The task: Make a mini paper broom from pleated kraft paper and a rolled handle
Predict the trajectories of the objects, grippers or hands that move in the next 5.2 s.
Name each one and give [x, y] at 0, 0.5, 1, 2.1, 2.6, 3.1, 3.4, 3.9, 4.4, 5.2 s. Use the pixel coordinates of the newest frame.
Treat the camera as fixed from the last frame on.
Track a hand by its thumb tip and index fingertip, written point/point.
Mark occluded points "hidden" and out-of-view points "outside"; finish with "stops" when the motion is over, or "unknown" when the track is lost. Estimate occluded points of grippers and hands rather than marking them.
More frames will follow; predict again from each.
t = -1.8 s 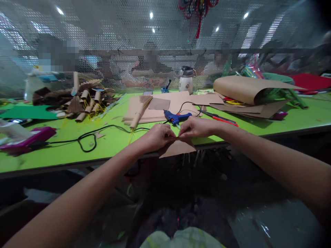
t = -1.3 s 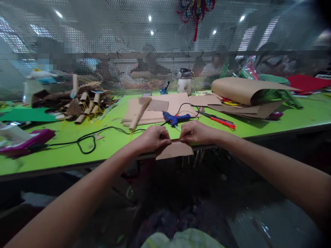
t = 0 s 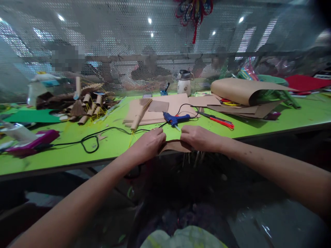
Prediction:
small brown kraft paper sheet: [174, 147] [174, 147] [175, 149] [175, 151] [176, 151] [179, 155] [178, 161] [177, 166] [178, 165] [174, 132]
left hand: [164, 142]/[161, 146] [161, 145]/[161, 148] [165, 150]/[163, 152] unknown
right hand: [187, 141]/[185, 143] [188, 141]/[187, 144] [185, 141]/[187, 142] [190, 146]/[191, 149] [191, 143]/[185, 141] [186, 143]/[184, 145] [188, 150]/[191, 154] [190, 154]/[193, 158] [190, 154]/[190, 159] [183, 131]/[180, 135]

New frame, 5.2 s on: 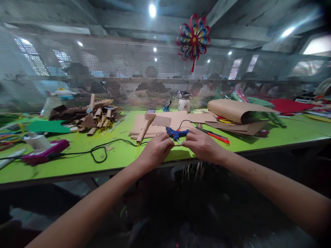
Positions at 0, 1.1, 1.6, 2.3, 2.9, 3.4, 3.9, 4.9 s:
small brown kraft paper sheet: [178, 145] [178, 151] stops
left hand: [172, 144]/[174, 147] [172, 155]/[172, 160] [171, 156]/[172, 159] [169, 156]/[168, 158] [168, 154]/[169, 155] [167, 155]/[167, 156] [168, 155]/[167, 154] [159, 160]/[168, 161]
right hand: [186, 144]/[184, 148] [184, 154]/[181, 157] [181, 155]/[181, 158] [185, 154]/[184, 157] [185, 154]/[187, 155] [184, 154]/[186, 154] [184, 154]/[179, 153] [197, 155]/[187, 158]

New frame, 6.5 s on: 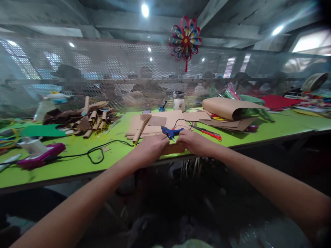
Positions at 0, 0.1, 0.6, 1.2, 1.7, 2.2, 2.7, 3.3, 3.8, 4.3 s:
small brown kraft paper sheet: [172, 148] [172, 148] [170, 156] [171, 159] [172, 159] [170, 157] stops
left hand: [165, 146]/[165, 150] [164, 142]/[164, 147] [165, 149]/[167, 152] [164, 151]/[168, 153] [169, 152]/[170, 152] [168, 150]/[169, 153] [165, 151]/[165, 153] [160, 152]/[162, 156] [158, 156]/[162, 157] unknown
right hand: [181, 143]/[178, 146] [180, 140]/[178, 143] [175, 148]/[174, 151] [174, 152]/[174, 153] [174, 151]/[174, 152] [174, 150]/[173, 153] [178, 150]/[176, 153] [182, 151]/[182, 154] stops

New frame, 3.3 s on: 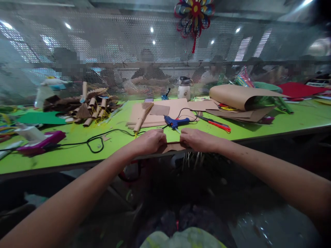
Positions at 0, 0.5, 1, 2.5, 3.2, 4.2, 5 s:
small brown kraft paper sheet: [173, 147] [173, 148] [171, 148] [176, 155] [174, 157] [171, 132] [173, 144]
right hand: [185, 142]/[185, 145] [184, 145]/[185, 146] [185, 145]/[186, 148] [184, 149]/[186, 154] [184, 151]/[187, 156] [178, 131]/[176, 135] [180, 145]/[178, 147]

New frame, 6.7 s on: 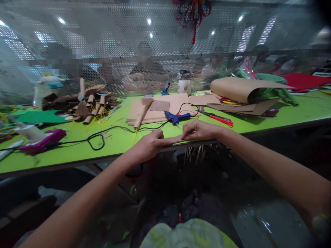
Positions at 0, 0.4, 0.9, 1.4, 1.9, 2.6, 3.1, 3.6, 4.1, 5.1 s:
left hand: [164, 143]/[174, 144] [165, 143]/[172, 145] [172, 147]/[175, 145] [169, 149]/[172, 146] [157, 151]/[166, 146] [164, 142]/[162, 146] [162, 133]/[164, 138] [165, 138]/[165, 141] [169, 137]/[169, 140] [160, 143]/[165, 146]
right hand: [185, 139]/[182, 141] [185, 138]/[181, 141] [191, 138]/[182, 144] [191, 145]/[183, 144] [192, 143]/[186, 143] [183, 141]/[183, 144] [183, 132]/[180, 136] [179, 137]/[177, 139] [176, 137]/[177, 139] [181, 139]/[179, 141]

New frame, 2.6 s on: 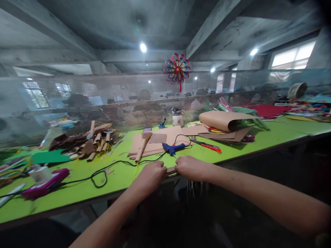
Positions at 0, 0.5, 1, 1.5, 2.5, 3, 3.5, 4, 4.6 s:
left hand: [165, 173]/[163, 177] [163, 164]/[164, 169] [166, 169]/[166, 172] [169, 168]/[169, 170] [161, 174]/[165, 177] [159, 174]/[160, 178] [161, 171]/[160, 176] [171, 164]/[163, 174] [172, 166]/[170, 171]
right hand: [182, 171]/[182, 174] [180, 162]/[178, 166] [178, 167]/[176, 170] [175, 167]/[176, 169] [179, 169]/[178, 171] [183, 165]/[177, 164] [176, 169]/[173, 171] [178, 167]/[172, 165] [175, 164]/[176, 168]

